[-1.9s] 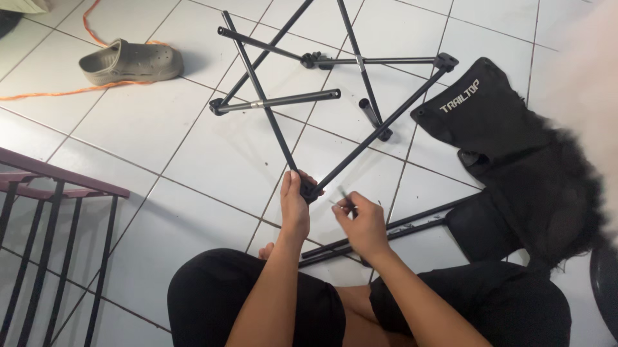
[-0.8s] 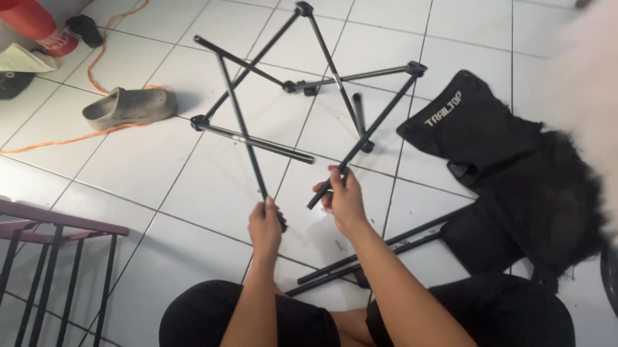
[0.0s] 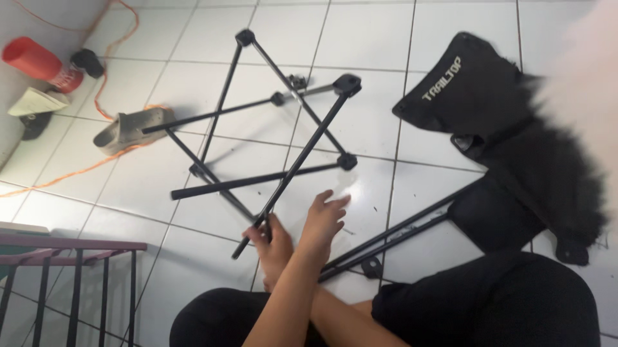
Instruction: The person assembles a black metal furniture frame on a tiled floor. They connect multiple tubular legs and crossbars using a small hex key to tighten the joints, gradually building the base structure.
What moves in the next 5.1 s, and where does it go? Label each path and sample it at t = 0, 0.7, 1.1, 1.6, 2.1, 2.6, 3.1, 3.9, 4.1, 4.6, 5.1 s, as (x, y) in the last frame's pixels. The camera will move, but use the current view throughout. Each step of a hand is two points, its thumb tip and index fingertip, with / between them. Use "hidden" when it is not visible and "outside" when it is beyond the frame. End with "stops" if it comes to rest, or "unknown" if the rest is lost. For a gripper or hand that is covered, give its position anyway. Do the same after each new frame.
black folding chair frame: (275, 125) (254, 141) (251, 142) (249, 147) (254, 145) stops
crossed pair of black metal tubes: (290, 174) (230, 168) (249, 175) (260, 176) (266, 178) (270, 175) (272, 179) (280, 179) stops
small black screwdriver: (267, 229) (314, 213) (342, 203) (349, 206) (339, 199) (345, 200) (351, 202) (351, 202) (353, 204) (353, 208) (347, 188)
left hand: (347, 198)/(333, 193) (314, 167)/(322, 169) (312, 171)/(328, 172) (316, 173)/(334, 177) (321, 180)/(333, 175) (324, 179)/(336, 176) (321, 179)/(334, 174) (325, 180)/(337, 175) stops
right hand: (249, 228)/(254, 231) (273, 262)/(269, 244) (341, 213)/(342, 203) (348, 202)/(336, 204) (340, 205)/(345, 203) (351, 195)/(357, 200) (346, 204)/(355, 203) (339, 204)/(353, 210) (349, 194)/(350, 211) (340, 212)/(358, 206) (334, 194)/(342, 197)

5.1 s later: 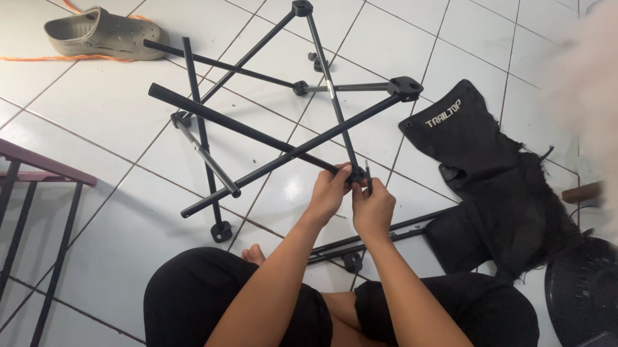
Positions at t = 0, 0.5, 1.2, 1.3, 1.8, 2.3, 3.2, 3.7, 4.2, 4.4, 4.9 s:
black folding chair frame: (285, 108) (286, 107) (287, 109) (288, 109) (290, 108) (290, 109) (302, 112) (308, 110) (302, 105) (299, 105) (297, 103)
crossed pair of black metal tubes: (296, 152) (298, 152) (302, 155) (303, 154) (301, 154) (297, 155) (286, 155) (291, 161) (307, 179) (303, 179) (300, 177)
small black screwdriver: (369, 181) (374, 183) (374, 181) (375, 181) (381, 183) (378, 186) (366, 216) (433, 114) (427, 127) (419, 142) (394, 153)
left hand: (347, 167)/(357, 166) (348, 166)/(355, 163) (352, 167)/(361, 164) (353, 167)/(363, 166) (353, 168)/(360, 165) (351, 167)/(359, 166) (344, 172)/(349, 169) (345, 174)/(346, 179) (368, 136)/(375, 122) (362, 133)/(370, 120) (363, 131)/(366, 137)
right hand: (354, 184)/(359, 188) (357, 187)/(362, 189) (359, 183)/(363, 189) (360, 183)/(364, 189) (363, 185)/(366, 186) (363, 189)/(366, 187) (356, 228)/(361, 226) (424, 114)/(415, 119) (413, 124)/(403, 120) (421, 136)/(400, 134) (393, 156)/(381, 151)

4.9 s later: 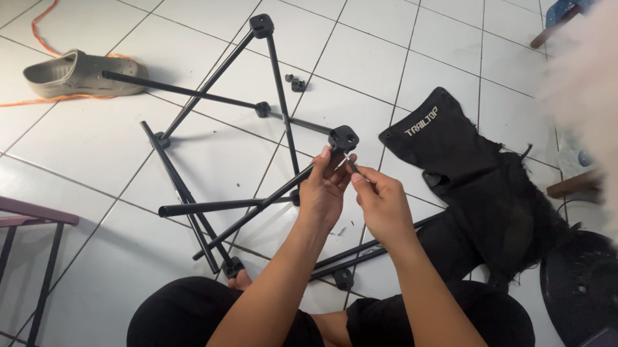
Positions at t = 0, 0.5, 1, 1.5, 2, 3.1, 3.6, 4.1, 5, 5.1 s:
crossed pair of black metal tubes: (267, 202) (264, 203) (265, 206) (264, 209) (265, 212) (265, 212) (264, 210) (264, 209) (241, 215) (227, 215)
small black screwdriver: (355, 171) (355, 168) (361, 176) (366, 182) (365, 182) (364, 183) (365, 178) (364, 170) (371, 181) (378, 185)
left hand: (324, 151)/(329, 156) (323, 151)/(330, 156) (325, 154)/(332, 157) (326, 159)/(333, 156) (326, 161)/(333, 161) (328, 161)/(335, 162) (328, 162)/(335, 162) (329, 164)/(335, 164) (294, 170)/(307, 169) (275, 172)/(292, 175)
right hand: (354, 174)/(344, 169) (361, 173)/(344, 173) (367, 170)/(343, 171) (362, 170)/(354, 184) (358, 167)/(357, 185) (361, 172)/(358, 191) (346, 183)/(363, 185) (351, 175)/(360, 175) (365, 135)/(364, 146) (370, 141)/(369, 152)

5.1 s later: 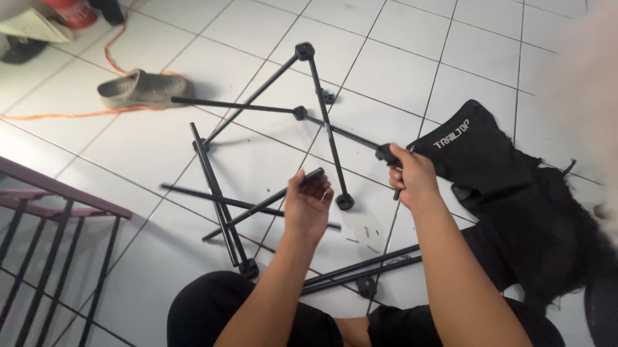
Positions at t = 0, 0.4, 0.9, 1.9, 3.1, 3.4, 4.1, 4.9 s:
black folding chair frame: (290, 133) (290, 125) (281, 121) (281, 121) (279, 117) (285, 121) (280, 119) (278, 117)
crossed pair of black metal tubes: (256, 208) (291, 198) (354, 177) (363, 206) (351, 209) (284, 250) (336, 189) (322, 182)
small black screwdriver: (399, 188) (385, 201) (397, 185) hidden hidden hidden hidden hidden
left hand: (300, 171)/(315, 175) (333, 193)/(343, 205) (341, 293)/(355, 286) (227, 202)/(214, 212) (223, 173)/(218, 154) (230, 168)/(230, 156) (217, 162)/(193, 156) (207, 162)/(211, 167)
right hand: (392, 145)/(390, 156) (381, 159)/(379, 169) (364, 198)/(368, 159) (348, 210)/(355, 207) (326, 216)/(336, 210) (278, 264)/(256, 235) (324, 196)/(332, 188) (309, 192)/(310, 183)

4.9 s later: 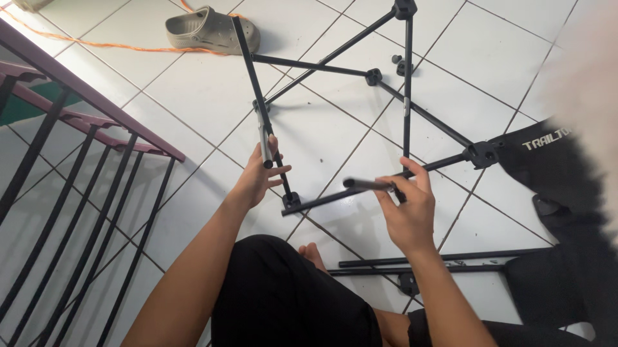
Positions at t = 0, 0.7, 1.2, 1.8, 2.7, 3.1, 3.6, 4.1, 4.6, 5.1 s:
black folding chair frame: (350, 94) (349, 92) (347, 95) (350, 94) (353, 102) (360, 104) (360, 104) (364, 102) (369, 105) (389, 86)
crossed pair of black metal tubes: (394, 181) (416, 189) (423, 175) (377, 179) (373, 188) (384, 191) (389, 192) (409, 191) (416, 190) (432, 155)
left hand: (270, 137)/(272, 140) (275, 139)/(275, 140) (275, 140)/(276, 141) (278, 143)/(278, 142) (310, 214)/(312, 178) (320, 209)/(315, 186) (281, 186)/(286, 169) (331, 225)/(323, 223) (317, 236)/(333, 215) (337, 212)/(348, 189)
right hand: (376, 189)/(379, 180) (407, 189)/(410, 184) (410, 181)/(411, 174) (364, 185)/(366, 180) (364, 193)/(366, 188) (369, 198)/(371, 190) (380, 198)/(380, 192) (399, 203)/(395, 195) (406, 198)/(404, 191) (416, 155)/(418, 151)

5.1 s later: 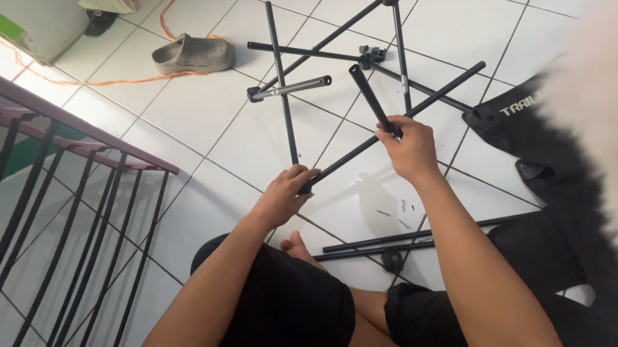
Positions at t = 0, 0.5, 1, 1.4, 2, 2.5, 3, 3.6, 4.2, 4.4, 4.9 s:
crossed pair of black metal tubes: (392, 129) (394, 126) (384, 126) (381, 117) (387, 117) stops
small black screwdriver: hidden hidden hidden (384, 209) (355, 189) (344, 188) (341, 191) (340, 191) (330, 186) stops
small silver screw: hidden hidden hidden (379, 215) (330, 182) (319, 181) (316, 184) (319, 184) hidden hidden hidden
left hand: (311, 196)/(319, 173) (313, 191)/(326, 182) (313, 190)/(325, 182) (312, 188)/(326, 175) (319, 189)/(328, 177) (322, 190)/(324, 173) (320, 190)/(324, 171) (322, 189)/(327, 161) (323, 188)/(329, 161) (323, 190)/(332, 164) (321, 193)/(333, 165)
right hand: (377, 131)/(380, 127) (375, 131)/(382, 118) (396, 142)/(403, 133) (381, 217)/(384, 214) (331, 190)/(331, 185) (321, 186)/(320, 183) (318, 190)/(318, 189) (322, 188)/(324, 187) stops

